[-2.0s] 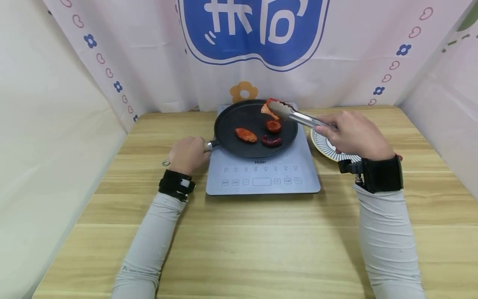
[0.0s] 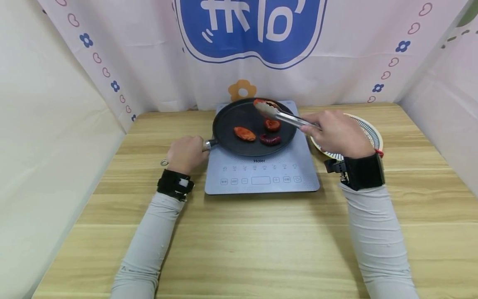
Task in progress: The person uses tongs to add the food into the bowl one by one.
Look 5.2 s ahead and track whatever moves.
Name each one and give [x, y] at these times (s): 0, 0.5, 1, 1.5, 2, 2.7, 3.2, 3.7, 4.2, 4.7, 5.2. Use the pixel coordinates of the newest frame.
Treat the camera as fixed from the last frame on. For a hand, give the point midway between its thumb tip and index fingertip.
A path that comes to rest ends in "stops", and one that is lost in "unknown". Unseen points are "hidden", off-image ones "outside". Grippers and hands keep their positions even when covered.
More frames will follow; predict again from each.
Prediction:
metal tongs with red handle: [291, 120] [288, 121] [286, 122] [286, 122] [286, 120] [284, 120] [282, 121] [280, 122] [278, 123] [276, 125] [275, 126]
orange-red chicken wing: [259, 102] [256, 105] [255, 106] [255, 106] [255, 105] [254, 105] [252, 108] [251, 110] [250, 112] [249, 114] [250, 116]
right hand: [293, 124] [291, 125] [289, 127] [288, 127] [288, 124] [285, 124] [283, 124] [280, 125] [277, 128] [274, 129] [272, 130]

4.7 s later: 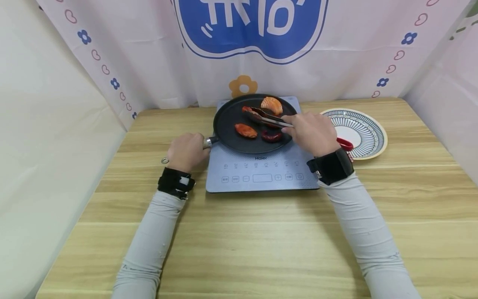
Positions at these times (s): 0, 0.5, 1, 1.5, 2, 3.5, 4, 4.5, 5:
metal tongs with red handle: [278, 122] [276, 123] [276, 124] [276, 125] [276, 125] [278, 127] [280, 126] [284, 125] [289, 124]
right hand: [276, 125] [274, 127] [274, 128] [273, 128] [274, 128] [276, 129] [279, 127] [283, 126] [288, 124]

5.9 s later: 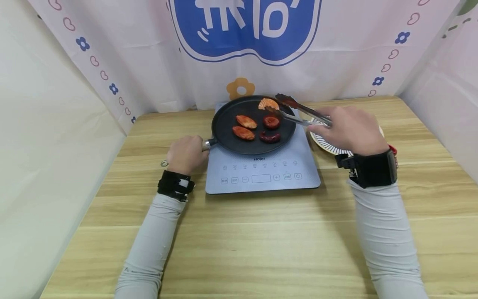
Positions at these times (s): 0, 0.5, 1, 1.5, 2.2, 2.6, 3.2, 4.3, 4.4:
metal tongs with red handle: [305, 116] [322, 114] [333, 113] [341, 113] [350, 119] [352, 123] [356, 126] [359, 134] [358, 134]
right hand: [304, 119] [319, 116] [329, 116] [337, 117] [347, 123] [351, 126] [355, 129] [358, 137] [359, 138]

